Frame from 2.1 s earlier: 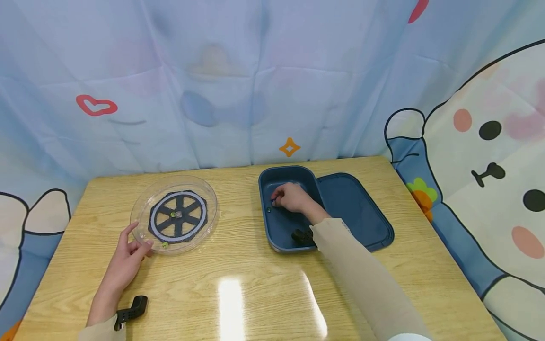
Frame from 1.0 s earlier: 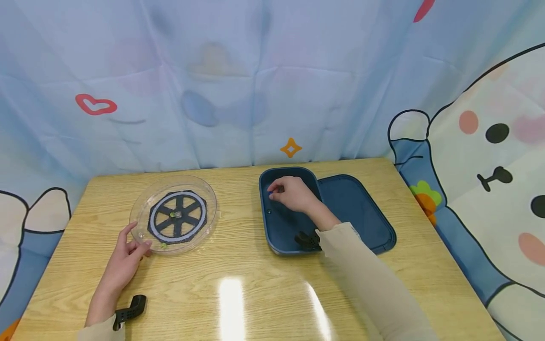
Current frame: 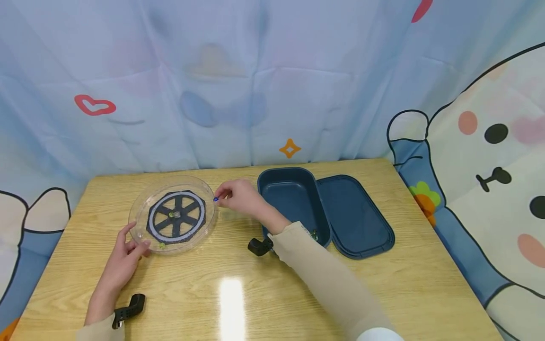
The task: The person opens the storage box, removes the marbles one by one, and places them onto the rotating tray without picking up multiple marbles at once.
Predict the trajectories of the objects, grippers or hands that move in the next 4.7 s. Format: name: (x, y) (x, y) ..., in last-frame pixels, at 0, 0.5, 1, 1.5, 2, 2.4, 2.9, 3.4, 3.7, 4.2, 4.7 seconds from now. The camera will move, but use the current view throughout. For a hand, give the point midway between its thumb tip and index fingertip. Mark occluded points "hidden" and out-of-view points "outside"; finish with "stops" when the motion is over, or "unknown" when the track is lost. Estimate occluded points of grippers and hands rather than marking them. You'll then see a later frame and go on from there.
blue glass marble: (215, 199) (195, 216) (164, 251) stops
right hand: (233, 201) (213, 215) (217, 213) (240, 193) (266, 186) (281, 191) (283, 208) (282, 210) (282, 210) (281, 208) (279, 202)

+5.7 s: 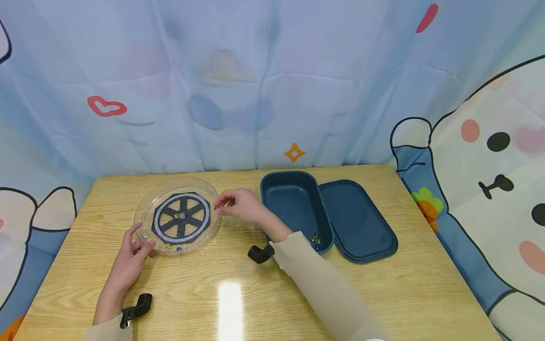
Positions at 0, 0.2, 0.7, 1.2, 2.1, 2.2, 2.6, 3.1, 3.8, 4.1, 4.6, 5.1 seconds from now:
clear greenish marble: (216, 209) (209, 214) (205, 217) (198, 232) hidden hidden hidden hidden hidden hidden hidden hidden
yellow-green glass marble: (315, 238) (315, 238) (315, 238) (315, 238) (315, 238) (315, 238) (315, 238) (313, 237) (309, 235) (308, 235) (301, 232) (287, 221)
right hand: (233, 208) (226, 211) (222, 214) (220, 211) (274, 212) (282, 214) (311, 226) (320, 237) (324, 236) (322, 238) (313, 231) (300, 223)

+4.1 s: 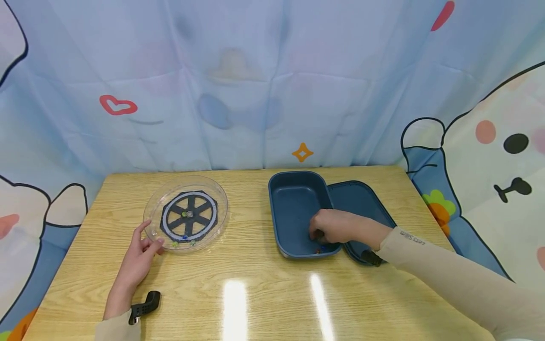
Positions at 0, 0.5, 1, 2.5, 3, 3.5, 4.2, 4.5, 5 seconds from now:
yellow-green glass marble: (316, 236) (310, 233) (296, 222) (209, 215) (214, 218) (186, 239) stops
right hand: (329, 239) (321, 232) (309, 223) (225, 214) (229, 213) (256, 204) (318, 222) (327, 231) (336, 233)

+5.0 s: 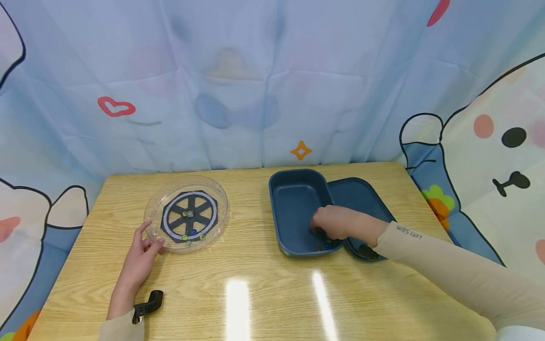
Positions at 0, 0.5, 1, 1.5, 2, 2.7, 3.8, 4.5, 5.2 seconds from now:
dark green glass marble: (325, 243) (323, 244) (322, 243) (317, 242) (302, 224) (265, 196) (202, 220) (202, 233) (202, 233)
right hand: (336, 230) (334, 241) (337, 244) (328, 240) (315, 223) (280, 196) (220, 218) (228, 213) (289, 182)

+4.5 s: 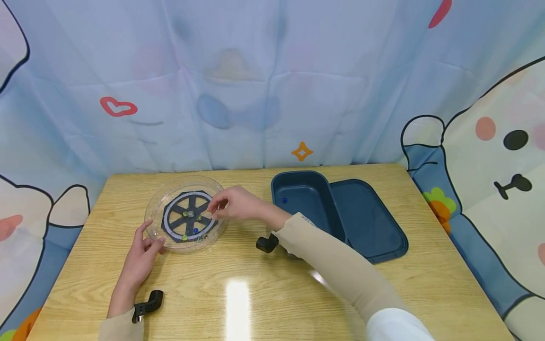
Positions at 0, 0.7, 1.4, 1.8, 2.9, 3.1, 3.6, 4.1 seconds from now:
blue glass marble: (284, 200) (284, 200) (284, 200) (284, 193) (284, 197) (285, 195) (283, 190) (247, 190)
right hand: (228, 213) (289, 183) (299, 187) (296, 193) (297, 197) (298, 195) (296, 190) (262, 191)

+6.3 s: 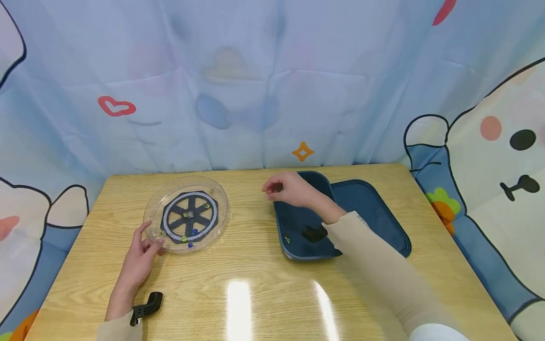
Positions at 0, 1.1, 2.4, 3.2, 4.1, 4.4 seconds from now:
red-swirl glass marble: (286, 238) (287, 237) (289, 223) (244, 204) (212, 214) (207, 237)
right hand: (280, 194) (302, 236) (302, 222) (259, 204) (228, 213) (230, 212)

